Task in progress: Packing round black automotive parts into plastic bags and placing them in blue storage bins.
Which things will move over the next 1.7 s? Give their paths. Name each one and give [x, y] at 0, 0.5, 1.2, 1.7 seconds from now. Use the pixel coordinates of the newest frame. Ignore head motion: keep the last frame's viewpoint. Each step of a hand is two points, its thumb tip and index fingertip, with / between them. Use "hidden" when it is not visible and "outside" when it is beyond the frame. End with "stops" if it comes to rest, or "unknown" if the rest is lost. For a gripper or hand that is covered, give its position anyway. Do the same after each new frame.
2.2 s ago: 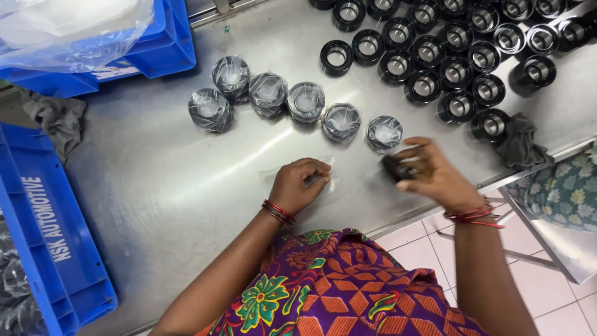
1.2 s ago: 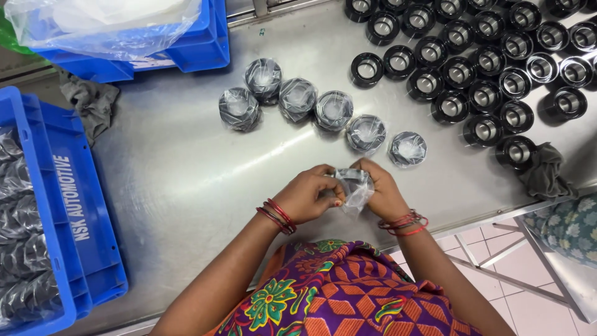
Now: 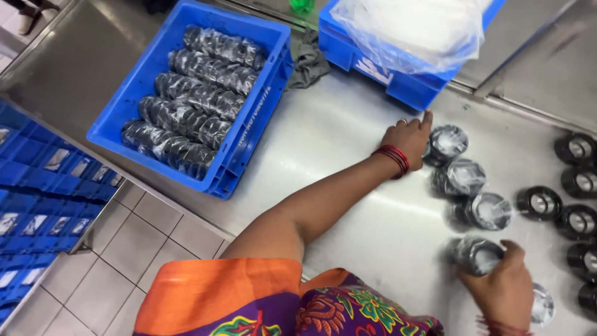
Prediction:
stack of bagged black rings: [478, 256] [468, 244] [490, 239] [390, 166]
stack of bagged black rings: [424, 149] [410, 148] [388, 146] [386, 139]
left hand: [419, 161]/[428, 110] [421, 163]/[428, 113] [417, 171]/[433, 120] [268, 64]/[274, 60]
right hand: [458, 268]/[506, 243] [441, 255]/[491, 233] [463, 246]/[511, 235] [364, 177]/[386, 149]

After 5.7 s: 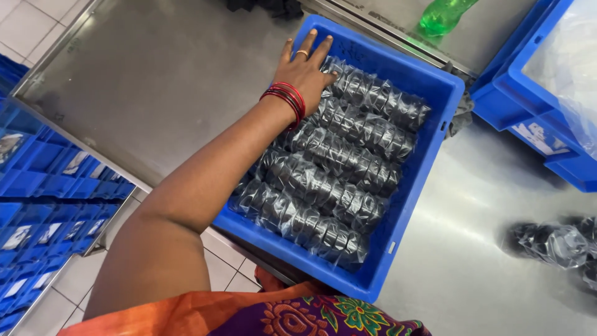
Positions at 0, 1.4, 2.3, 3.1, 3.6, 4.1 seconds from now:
blue crate of bagged parts: [336, 159] [335, 159] [369, 182] [329, 162] [224, 258] [205, 335]
left hand: [313, 89]/[336, 80] [347, 85]/[348, 71] [224, 253]/[229, 255] [337, 226]/[335, 222] [195, 287]/[217, 269] outside
right hand: [492, 228]/[496, 187] [417, 147]/[445, 102] [453, 127]/[481, 99] [226, 296]/[268, 281] unknown

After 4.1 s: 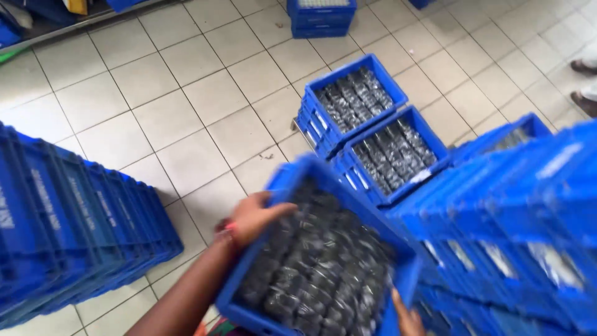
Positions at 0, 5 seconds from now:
left hand: [293, 209]/[286, 209] outside

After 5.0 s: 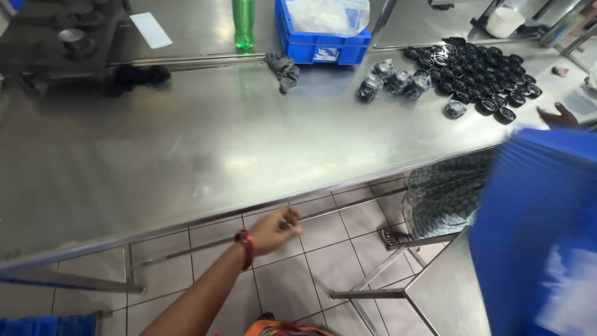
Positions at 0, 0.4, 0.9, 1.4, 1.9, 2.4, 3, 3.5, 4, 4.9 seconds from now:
stack of bagged black rings: [369, 89] [369, 89] [369, 89] [369, 89] [369, 89] [369, 89] [369, 89] [369, 89] [332, 107] [275, 145]
stack of bagged black rings: [382, 71] [382, 71] [382, 71] [382, 71] [382, 71] [382, 71] [382, 71] [382, 71] [349, 99] [295, 136]
stack of bagged black rings: [398, 82] [398, 82] [398, 82] [372, 113] [358, 109] [249, 181] [248, 175] [239, 168] [229, 159] [229, 159]
stack of bagged black rings: [418, 85] [418, 85] [403, 90] [394, 108] [380, 100] [270, 171] [259, 154] [252, 170] [246, 162] [246, 162]
blue plastic crate: hidden [304, 145] [258, 115] stops
left hand: [298, 231]/[298, 219] [199, 117]/[208, 111] [360, 105]/[362, 81] [373, 121]/[377, 113] [364, 132]/[354, 108] [241, 174]/[249, 186] [268, 173]/[260, 177] [257, 175]/[245, 169] [329, 118]/[333, 108] [266, 154]/[276, 148]

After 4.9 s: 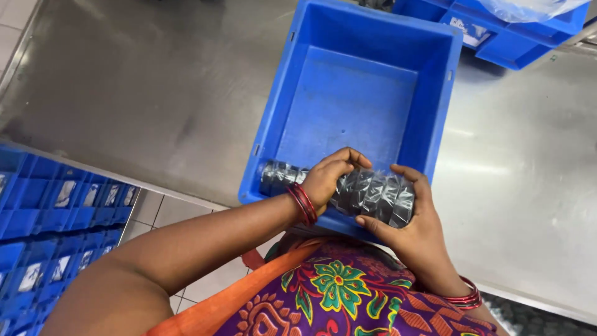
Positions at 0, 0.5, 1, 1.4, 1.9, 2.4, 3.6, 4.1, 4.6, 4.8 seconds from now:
stack of bagged black rings: [354, 191] [360, 213] hidden hidden hidden hidden [250, 180] stops
stack of bagged black rings: [392, 201] [384, 223] [372, 224] [376, 226] hidden hidden [278, 184] stops
bagged black ring: outside outside outside [538, 188] [372, 216] [399, 234] [293, 183] stops
blue plastic crate: [353, 121] [353, 121] [353, 121] [353, 121] [353, 121] [363, 141] [233, 119] stops
large clear bag of pouches: [536, 9] [536, 9] [536, 9] [536, 9] [536, 9] [536, 9] outside outside outside outside
left hand: [350, 169]/[368, 167] [389, 251]/[394, 205] [379, 246]/[383, 205] [384, 248]/[390, 206] [367, 246]/[376, 215] [387, 255]/[405, 215] [460, 99]/[483, 45] [452, 99]/[462, 85] [447, 97]/[455, 90] [452, 100]/[458, 89]
right hand: [361, 220]/[394, 169] [400, 183]/[371, 190] outside [536, 179]/[564, 171] [389, 235]/[378, 205] [428, 249]/[446, 214] outside outside outside outside

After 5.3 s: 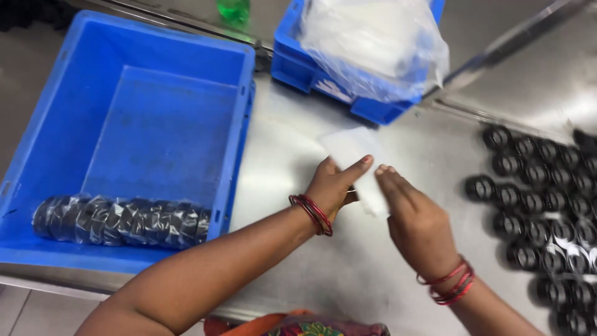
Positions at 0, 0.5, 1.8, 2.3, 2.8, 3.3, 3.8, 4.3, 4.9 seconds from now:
stack of small plastic bags: [359, 168] [399, 274] [435, 269] [465, 269] stops
bunch of black ring parts: hidden hidden [526, 193] [526, 193] [516, 181] [471, 215] [446, 264] stops
bunch of black ring parts: hidden hidden [566, 275] [566, 275] [566, 275] [566, 275] [566, 275] [557, 270] [524, 271]
left hand: [365, 151]/[369, 153] [382, 258]/[386, 248] [434, 206]/[414, 219] [474, 221]/[464, 177] [559, 173]/[548, 140] [517, 212]/[515, 182] [538, 240]/[540, 210] [584, 258]/[569, 229] [544, 260]/[529, 225]
right hand: [400, 201]/[380, 170] [471, 275]/[434, 242] [497, 207]/[493, 207] [557, 161]/[568, 163] [550, 175]/[560, 160] [502, 210]/[517, 191] [595, 290]/outside [560, 263]/[587, 280] [525, 272]/[551, 274]

